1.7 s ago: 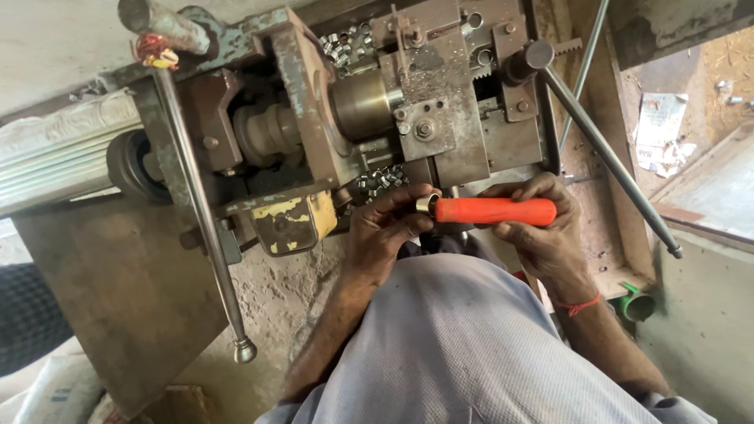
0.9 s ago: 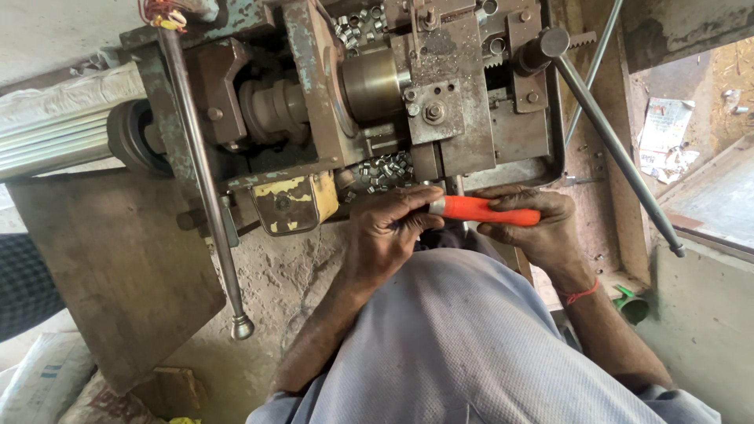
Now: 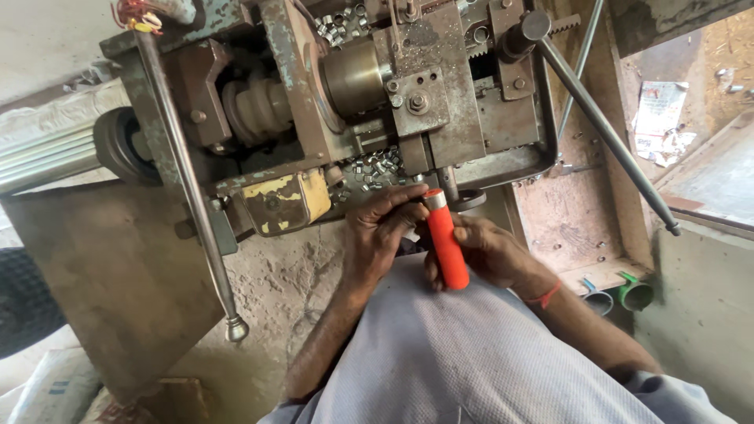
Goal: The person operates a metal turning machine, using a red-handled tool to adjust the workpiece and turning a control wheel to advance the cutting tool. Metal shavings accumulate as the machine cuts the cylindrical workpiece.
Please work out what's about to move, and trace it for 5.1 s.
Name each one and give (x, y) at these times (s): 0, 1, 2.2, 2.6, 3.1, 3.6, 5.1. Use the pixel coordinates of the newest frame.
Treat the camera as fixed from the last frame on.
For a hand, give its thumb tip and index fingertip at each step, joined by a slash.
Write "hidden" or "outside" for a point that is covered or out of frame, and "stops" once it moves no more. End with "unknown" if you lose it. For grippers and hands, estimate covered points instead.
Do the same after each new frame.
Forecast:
red plastic tool handle: (447, 241) (440, 226) (458, 217) (462, 236) (462, 238) (462, 243) (467, 248)
small metal ferrule ring: (436, 201) (423, 201) (433, 214) (437, 236) (436, 240) (434, 242) (436, 249)
left hand: (421, 209)/(422, 187) (408, 205)/(412, 182) (440, 230)/(437, 206) (441, 250)/(439, 229) (440, 251)/(438, 232) (439, 254)/(437, 235) (436, 259)/(437, 241)
right hand: (461, 226)/(425, 232) (453, 214)/(415, 219) (448, 234)/(448, 202) (452, 257)/(455, 225) (451, 261)/(452, 231) (451, 266)/(451, 239) (464, 273)/(466, 246)

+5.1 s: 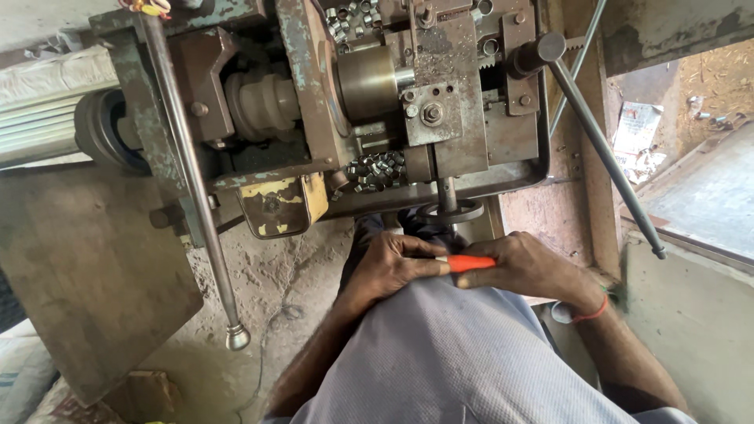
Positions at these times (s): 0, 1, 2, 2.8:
red plastic tool handle: (472, 263) (470, 185) (470, 185) hidden
long steel lever with ball end: (192, 179) (192, 179) (192, 179) (153, 184)
left hand: (444, 272)/(443, 253) (331, 233)/(324, 228) (141, 369)/(166, 322) (69, 352)/(99, 325)
right hand: (469, 287)/(469, 259) (481, 215)/(480, 225) (440, 234)/(440, 231) (435, 233)/(442, 234)

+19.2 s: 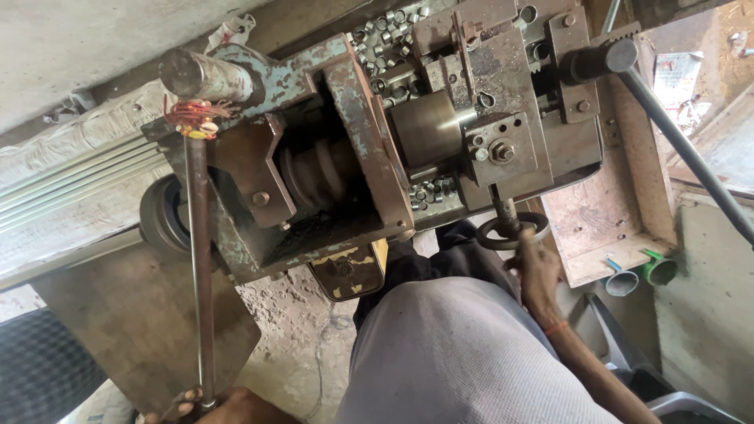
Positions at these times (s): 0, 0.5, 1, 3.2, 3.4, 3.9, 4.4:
long steel lever with ball end: hidden hidden (210, 275) (193, 274) (200, 284) stops
black lathe handwheel: (512, 231) (513, 230) (518, 240) (512, 244) (515, 252) (515, 245) (509, 244)
right hand: (523, 235)/(510, 257) (561, 222)/(535, 253) (496, 248)/(497, 255) (571, 237)/(545, 271) (524, 262)/(515, 281) (505, 275)/(497, 269) (493, 259)/(491, 250)

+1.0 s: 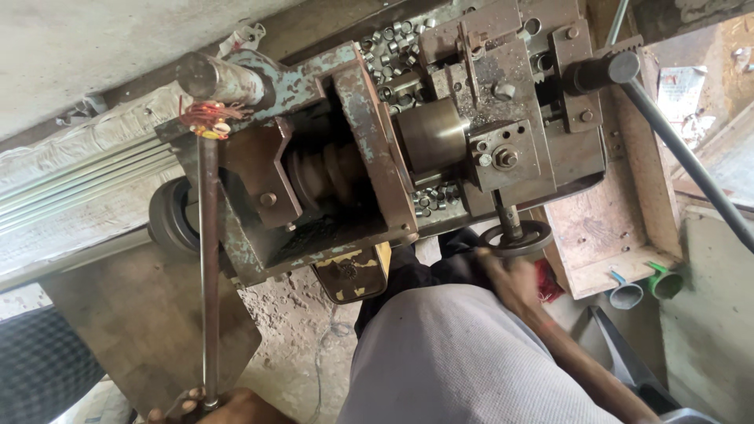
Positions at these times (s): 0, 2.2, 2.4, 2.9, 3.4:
long steel lever with ball end: (210, 271) (193, 270) (200, 280) stops
left hand: (182, 402)/(169, 420) (182, 411)/outside (183, 410)/outside unknown
right hand: (493, 247)/(494, 254) (566, 235)/(541, 269) (521, 261)/(512, 280) (502, 274)/(494, 268) (490, 259)/(488, 250)

